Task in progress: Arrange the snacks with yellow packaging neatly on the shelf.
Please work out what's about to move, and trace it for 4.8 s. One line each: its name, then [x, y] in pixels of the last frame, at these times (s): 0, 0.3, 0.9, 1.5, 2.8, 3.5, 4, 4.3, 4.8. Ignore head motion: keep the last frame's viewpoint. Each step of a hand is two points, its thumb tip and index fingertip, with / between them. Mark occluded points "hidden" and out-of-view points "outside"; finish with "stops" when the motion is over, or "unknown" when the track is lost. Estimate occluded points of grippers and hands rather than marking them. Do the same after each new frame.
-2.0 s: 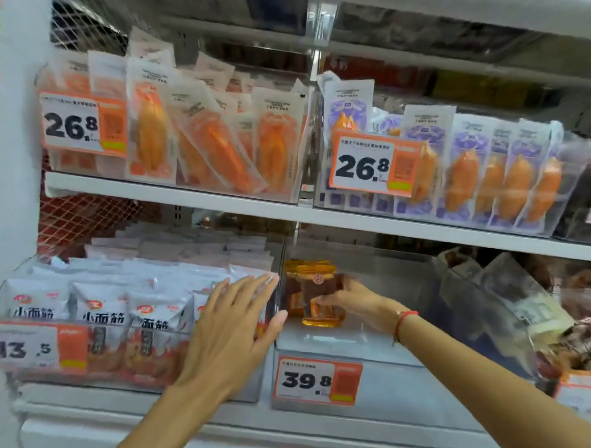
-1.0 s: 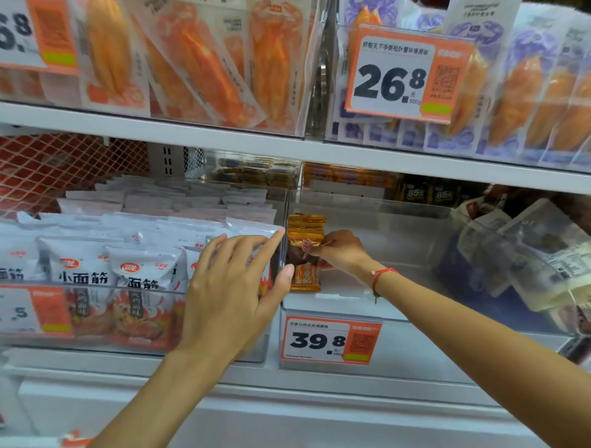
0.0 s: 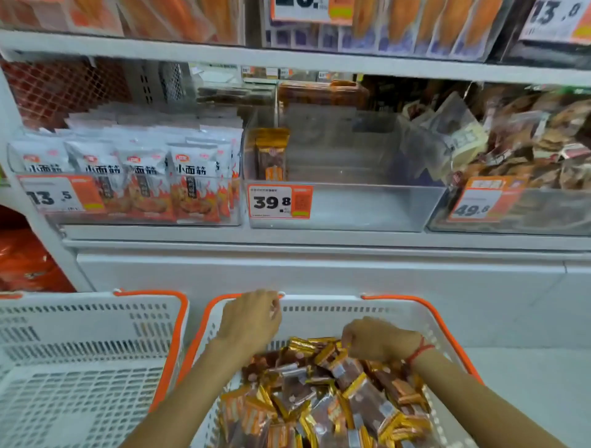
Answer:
stack of gold-edged snack packets: hidden hidden [315, 351] [291, 369] [269, 361] [289, 288] [290, 143] [293, 150] [273, 171]
left hand: [280, 302]/[281, 299] [268, 405]/[265, 374] [291, 339]/[315, 368] [289, 361]/[293, 354] [270, 353]/[274, 356] [287, 273]/[287, 273] [278, 120]/[276, 100] [269, 166]/[247, 140] [269, 173]/[247, 139]
right hand: [348, 349]/[343, 346] [352, 383]/[344, 347] [324, 361]/[323, 347] [346, 366]/[343, 382] [333, 344]/[321, 355] [295, 276]/[285, 255] [283, 142]/[282, 140] [286, 151]/[294, 142] [274, 177]/[276, 145]

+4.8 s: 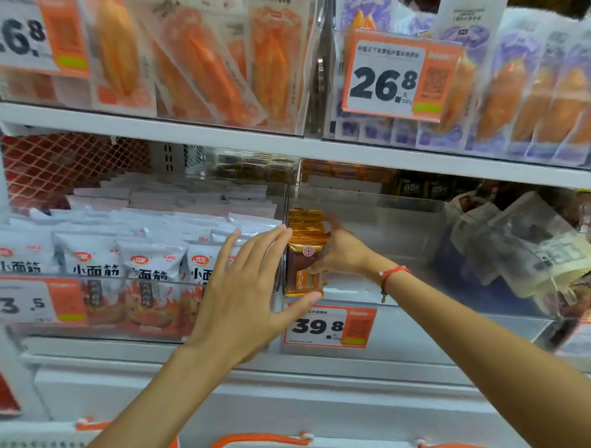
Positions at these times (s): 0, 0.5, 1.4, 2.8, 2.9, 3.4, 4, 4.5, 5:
stack of gold-edged snack packets: [306, 263] [308, 258] [305, 243] stops
left hand: [319, 289]/[287, 235] [316, 287]/[286, 225] outside outside outside outside outside outside outside/[348, 442]
right hand: [308, 272]/[311, 233] [318, 258]/[321, 229] outside outside outside outside outside outside outside/[334, 415]

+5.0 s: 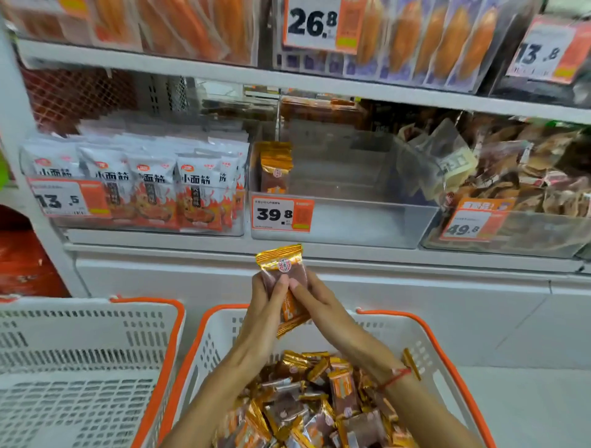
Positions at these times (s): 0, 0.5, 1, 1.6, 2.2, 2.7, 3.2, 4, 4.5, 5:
stack of gold-edged snack packets: [285, 288] [294, 151] [275, 181] [273, 184] [275, 177] stops
stack of gold-edged snack packets: hidden hidden hidden hidden hidden hidden [323, 366] [282, 382] [294, 352] [286, 358]
left hand: [289, 273]/[289, 275] [275, 149]/[260, 121] [274, 191]/[247, 157] [280, 197]/[249, 151] [272, 254]/[277, 245] [265, 432]/[261, 394] [314, 360]/[317, 360] [284, 362]/[279, 368] [272, 347]/[278, 351] [283, 340]/[290, 344]
right hand: [288, 281]/[281, 262] [296, 149]/[298, 137] [274, 187]/[277, 171] [273, 186]/[274, 162] [325, 270]/[318, 269] [364, 439]/[356, 413] [332, 361]/[320, 365] [352, 413]/[349, 388] [307, 357]/[313, 333] [311, 357]/[307, 357]

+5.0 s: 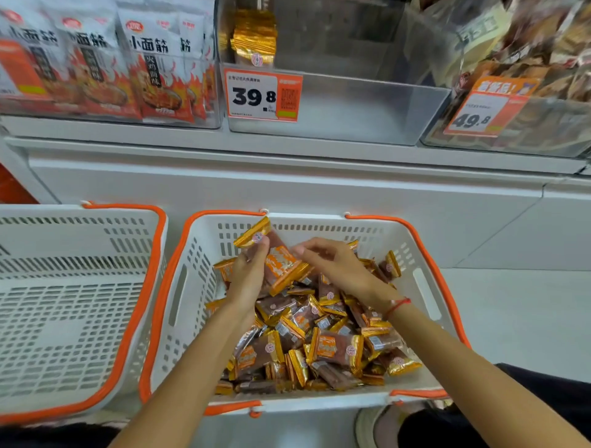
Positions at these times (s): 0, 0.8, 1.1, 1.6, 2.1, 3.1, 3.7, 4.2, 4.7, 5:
stack of gold-edged snack packets: [274, 258] [282, 275] [290, 252] [284, 84] [273, 35] [251, 54] stops
stack of gold-edged snack packets: hidden hidden hidden hidden hidden hidden hidden hidden [282, 261] [246, 251]
left hand: [268, 236]/[276, 241] [271, 258]/[275, 261] [283, 245]/[293, 241] [283, 99]/[271, 57] [255, 67]/outside [254, 70]/[208, 5] [183, 291]/[176, 248] [182, 278]/[181, 242] [271, 281]/[265, 231] [247, 263]/[249, 235]
right hand: [298, 253]/[294, 254] [298, 264]/[296, 247] [287, 232]/[285, 209] [286, 68]/[283, 5] [269, 24]/outside [252, 56]/[248, 42] [301, 303]/[294, 287] [273, 289]/[267, 275] [290, 254]/[291, 255] [273, 235]/[266, 234]

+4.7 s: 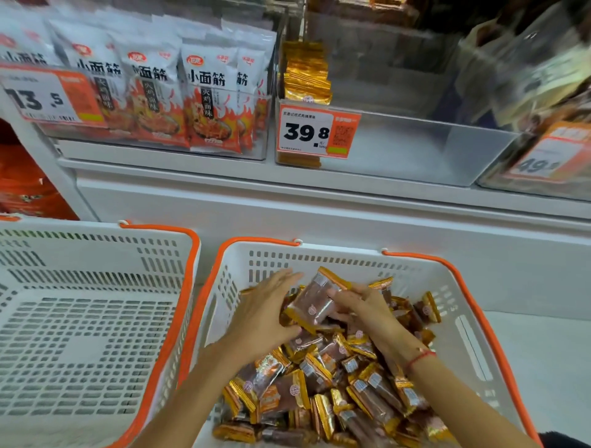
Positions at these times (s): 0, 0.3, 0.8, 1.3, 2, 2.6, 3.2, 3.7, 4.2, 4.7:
stack of gold-edged snack packets: [316, 299] [279, 286] [265, 293] [271, 287] [320, 255] [323, 59] [309, 86] [301, 95] stops
left hand: [305, 323]/[302, 266] [280, 299]/[283, 269] [272, 302]/[271, 287] [279, 273]/[280, 275] [325, 236]/[324, 230] [315, 36]/[308, 16] [300, 118]/[269, 53] [299, 117]/[271, 50] [296, 121]/[270, 62] [282, 124]/[267, 55]
right hand: [326, 294]/[326, 294] [309, 272]/[302, 269] [296, 320]/[296, 312] [340, 280]/[339, 284] [327, 265]/[335, 236] [315, 77]/[330, 48] [307, 77]/[303, 63] [295, 98]/[300, 89] [292, 120]/[293, 94] [328, 123]/[322, 86]

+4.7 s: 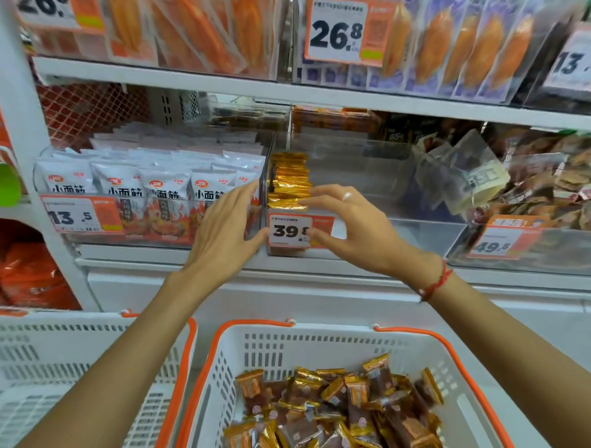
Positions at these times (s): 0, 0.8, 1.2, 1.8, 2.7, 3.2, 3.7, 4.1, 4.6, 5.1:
stack of gold-edged snack packets: hidden hidden [312, 398] [241, 381] [258, 396] [262, 388] [299, 367] [327, 369] [328, 248] [336, 168]
left hand: [270, 227]/[257, 178] outside/[276, 411] [305, 384]/[309, 378] [243, 378]/[237, 361] [253, 378]/[250, 378] [252, 375]/[255, 372] [296, 355]/[280, 341] [313, 339]/[336, 356] [324, 236]/[326, 220] [283, 174]/[272, 162]
right hand: [307, 228]/[301, 200] [332, 416]/[329, 395] [317, 392]/[312, 387] outside [294, 411]/[286, 406] outside [345, 387]/[326, 371] [328, 345]/[322, 313] [326, 252]/[326, 222] [331, 173]/[337, 162]

